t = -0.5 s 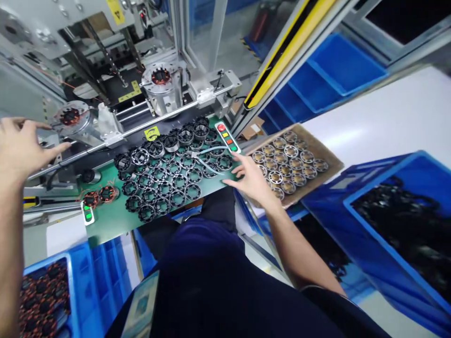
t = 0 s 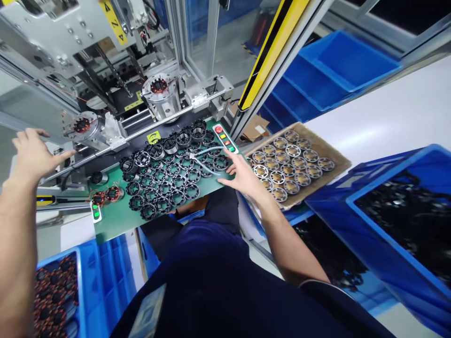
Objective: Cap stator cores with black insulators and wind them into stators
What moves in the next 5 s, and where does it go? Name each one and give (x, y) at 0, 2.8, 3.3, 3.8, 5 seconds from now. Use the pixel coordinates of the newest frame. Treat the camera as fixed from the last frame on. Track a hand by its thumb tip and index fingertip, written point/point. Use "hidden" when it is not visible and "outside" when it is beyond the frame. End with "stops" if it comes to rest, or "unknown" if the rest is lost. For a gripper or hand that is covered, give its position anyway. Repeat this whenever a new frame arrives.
copper-wound stator: (82, 125) (135, 259) (115, 223) (100, 227) (103, 216)
copper-wound stator: (159, 85) (154, 69) (116, 218) hidden (120, 210)
left hand: (71, 147)/(45, 135) (144, 256)/(150, 263) (127, 221)/(126, 227) (112, 221)/(109, 218) (185, 206)/(181, 203)
right hand: (219, 176)/(223, 150) (143, 80)/(152, 79) (124, 227)/(130, 219) unknown

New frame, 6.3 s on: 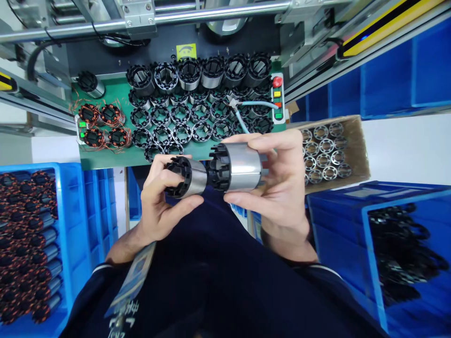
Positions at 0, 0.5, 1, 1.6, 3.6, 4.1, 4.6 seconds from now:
steel stator core with black insulators: (187, 177) (192, 182) (176, 187) (167, 179) (116, 166) (123, 162) (132, 170)
steel stator core with black insulators: (237, 166) (226, 166) (207, 149) (200, 148) hidden outside outside
left hand: (202, 200)/(186, 190) (209, 205)/(191, 193) (181, 206)/(172, 195) (176, 195)/(167, 190) (78, 172)/(133, 151) (129, 171)/(119, 149) (147, 204)/(123, 163)
right hand: (219, 200)/(249, 148) (231, 162)/(216, 140) (203, 152)/(179, 131) (176, 162)/(157, 138) unknown

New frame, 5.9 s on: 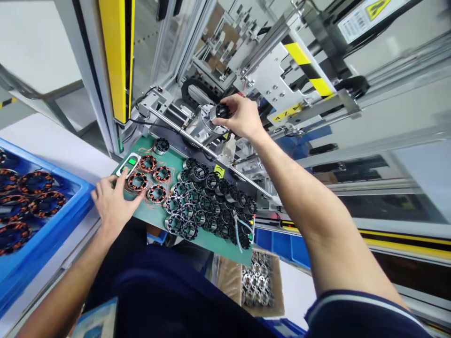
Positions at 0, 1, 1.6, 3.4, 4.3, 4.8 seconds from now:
copper-wound stator: (137, 182) (133, 182) (130, 183) (83, 283) (130, 280) (157, 275)
steel stator core with black insulators: (222, 113) (219, 113) (221, 114) hidden (213, 111) (213, 111)
left hand: (142, 188)/(125, 174) (137, 183)/(130, 172) (129, 182)/(127, 172) (125, 244)/(101, 230) (139, 273)/(128, 250) (164, 270)/(153, 252)
right hand: (213, 122)/(218, 105) (213, 125)/(215, 110) (213, 126)/(216, 110) (190, 126)/(207, 102) (268, 233)/(272, 228) (250, 240)/(249, 233)

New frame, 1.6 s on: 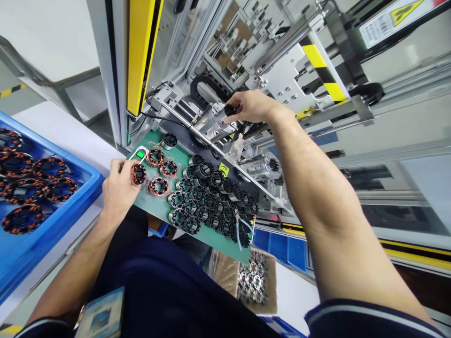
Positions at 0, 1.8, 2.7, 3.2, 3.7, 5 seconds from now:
copper-wound stator: (138, 175) (100, 263) (135, 266) (160, 264) (189, 285) hidden
left hand: (136, 174)/(134, 164) (136, 231)/(112, 217) (143, 261)/(132, 239) (166, 261)/(155, 243) (187, 288)/(189, 247) unknown
right hand: (222, 124)/(226, 108) (202, 122)/(220, 99) (268, 233)/(273, 229) (249, 239)/(249, 232) (211, 320)/(213, 308) (202, 293)/(196, 278)

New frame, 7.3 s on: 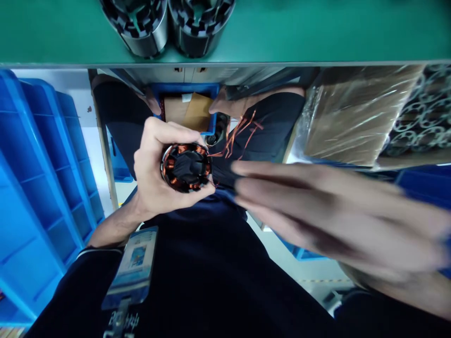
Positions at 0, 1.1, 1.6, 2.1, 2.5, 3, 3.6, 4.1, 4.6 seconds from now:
copper-wound stator: (186, 167) (193, 202) (211, 199) (216, 191) (192, 208) (109, 189) (63, 84) outside outside
copper-wound stator: outside outside outside outside outside outside (150, 224) (194, 171) (147, 179)
left hand: (217, 200)/(192, 135) (223, 227)/(220, 172) (202, 187)/(216, 184) (220, 199)/(233, 195) (211, 220)/(208, 204) (91, 185)/(128, 171) (88, 97)/(35, 56) (168, 194)/(135, 110) (202, 210)/(179, 148)
right hand: (249, 205)/(236, 176) (226, 191)/(242, 208) (224, 203)/(241, 209) (263, 218)/(255, 201) (248, 187)/(241, 201) outside (154, 247)/(155, 229) (181, 197)/(188, 188) (202, 226)/(169, 151)

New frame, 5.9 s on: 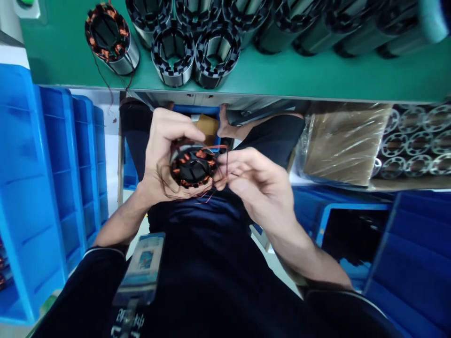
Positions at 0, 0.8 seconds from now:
copper-wound stator: (193, 166) (195, 156)
left hand: (221, 182)/(196, 147) (194, 160)/(207, 154)
right hand: (227, 182)/(223, 165) (217, 194)/(215, 189)

